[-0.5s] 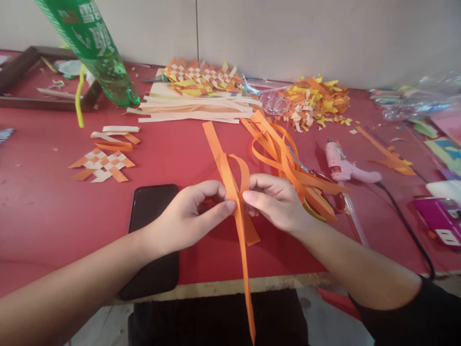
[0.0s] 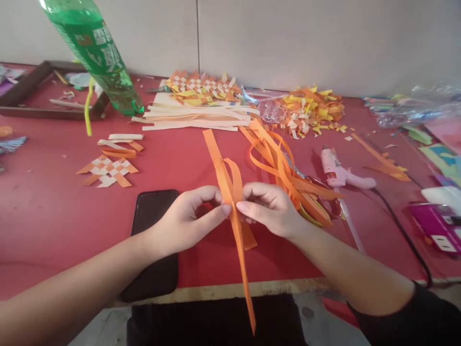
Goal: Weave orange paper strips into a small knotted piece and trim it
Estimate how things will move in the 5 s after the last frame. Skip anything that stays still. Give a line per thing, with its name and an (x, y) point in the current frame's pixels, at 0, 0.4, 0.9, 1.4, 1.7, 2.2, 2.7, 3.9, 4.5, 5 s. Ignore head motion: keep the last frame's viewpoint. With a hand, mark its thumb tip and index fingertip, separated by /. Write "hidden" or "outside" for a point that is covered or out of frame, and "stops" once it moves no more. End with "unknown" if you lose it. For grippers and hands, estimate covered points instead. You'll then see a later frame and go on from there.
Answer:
orange paper strip split lengthwise: (235, 211) (233, 208) (232, 210) (232, 207) (232, 205) (234, 208) (234, 205) (230, 201) stops
left hand: (231, 205)/(227, 214) (230, 205)/(222, 214) (234, 208)/(230, 219) (231, 205)/(224, 216) (231, 203)/(226, 215) (234, 211)/(237, 218) (236, 214)/(244, 214) (235, 209)/(233, 221) (236, 213)/(234, 222) (235, 208)/(233, 220)

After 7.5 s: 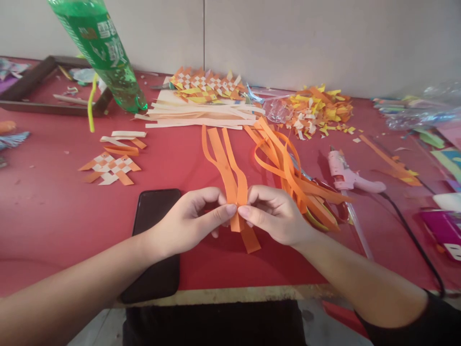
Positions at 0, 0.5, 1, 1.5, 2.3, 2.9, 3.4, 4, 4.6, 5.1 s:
orange paper strip split lengthwise: (230, 185) (227, 184) (228, 182) (225, 182) (277, 189) (277, 158) hidden hidden hidden hidden
wide orange paper strip: (229, 175) (229, 175) (229, 175) (229, 175) (229, 175) (229, 175) (219, 188) (257, 207) (268, 187) (288, 193)
left hand: (239, 206)/(228, 221) (238, 201)/(231, 217) (239, 207)/(232, 220) (238, 203)/(233, 213) (248, 235)/(239, 243) (242, 216)/(238, 222) (226, 190)/(223, 203) (233, 208)/(237, 191) (226, 200)/(226, 190) (225, 201)/(228, 196)
right hand: (238, 209)/(251, 217) (240, 205)/(252, 215) (240, 209)/(246, 218) (237, 213)/(249, 218) (272, 125)/(281, 146) (262, 162)/(275, 146) (227, 190)/(223, 197) (282, 194)/(251, 198) (239, 209)/(237, 200) (240, 210)/(240, 207)

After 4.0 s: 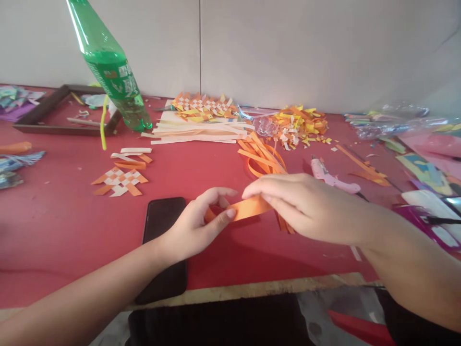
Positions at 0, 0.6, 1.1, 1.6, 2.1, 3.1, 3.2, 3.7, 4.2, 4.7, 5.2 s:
wide orange paper strip: (252, 207) (260, 191) (277, 195) (280, 194) (282, 192) (291, 205) (292, 205) (286, 195) stops
left hand: (233, 210)/(235, 196) (226, 205)/(226, 196) (225, 205)/(228, 201) (227, 206)/(230, 200) (230, 208)/(229, 204) (235, 212)/(228, 194) (235, 211)/(228, 198) (236, 214)/(231, 192) (235, 213)/(231, 201) stops
right hand: (272, 196)/(247, 201) (237, 212)/(236, 204) (239, 213)/(238, 210) (243, 206)/(236, 206) (244, 204)/(238, 204) (239, 211)/(237, 203) (239, 211)/(238, 201) (242, 208)/(241, 206) (242, 206)/(243, 212) stops

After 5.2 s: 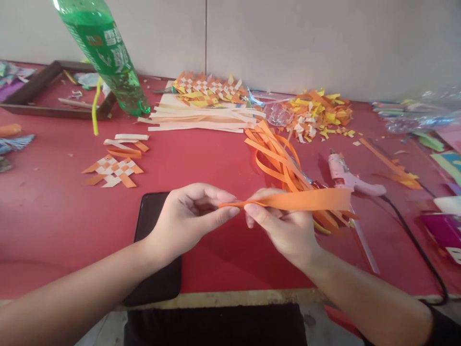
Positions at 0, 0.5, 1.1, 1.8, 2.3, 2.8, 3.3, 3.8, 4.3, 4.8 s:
wide orange paper strip: (310, 201) (306, 204) (317, 201) (305, 196) (295, 195) (291, 197) (287, 191) (287, 191) (284, 190) (284, 188)
left hand: (238, 213)/(230, 204) (237, 215)/(233, 203) (237, 209)/(233, 194) (237, 207)/(235, 208) (240, 215)/(240, 217) (239, 212)/(239, 218) (238, 210)/(236, 222) (242, 218)/(242, 222) (240, 218)/(240, 229) (238, 214)/(237, 225)

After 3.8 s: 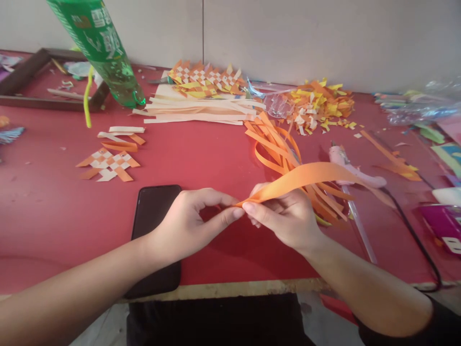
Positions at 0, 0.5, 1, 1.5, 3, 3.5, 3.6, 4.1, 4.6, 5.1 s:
wide orange paper strip: (288, 182) (285, 182) (285, 180) (281, 179) (263, 181) (257, 182) (255, 185) (250, 191) (243, 200) (238, 206)
left hand: (241, 210)/(241, 215) (240, 210)/(240, 222) (237, 207)/(237, 218) (244, 218)/(243, 228) (244, 216)/(239, 227) (242, 213)/(244, 227) (242, 214)/(244, 229) (243, 214)/(245, 226) (242, 214)/(245, 230) (243, 215)/(244, 226)

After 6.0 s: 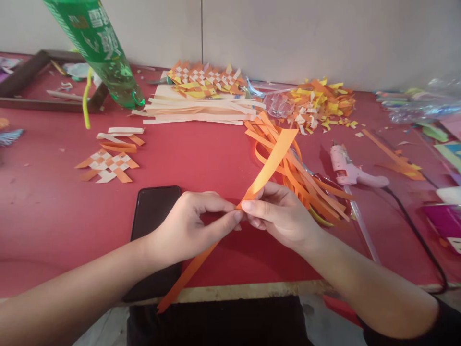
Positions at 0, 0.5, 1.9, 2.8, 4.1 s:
wide orange paper strip: (229, 221) (223, 227) (206, 242) (224, 224) (262, 257)
left hand: (242, 216)/(243, 229) (242, 213)/(240, 224) (238, 211)/(237, 224) (230, 186)/(221, 188) (224, 178)/(224, 180)
right hand: (242, 203)/(256, 211) (247, 197)/(260, 205) (263, 178)/(272, 188) (229, 217)/(229, 217) (243, 204)/(246, 214)

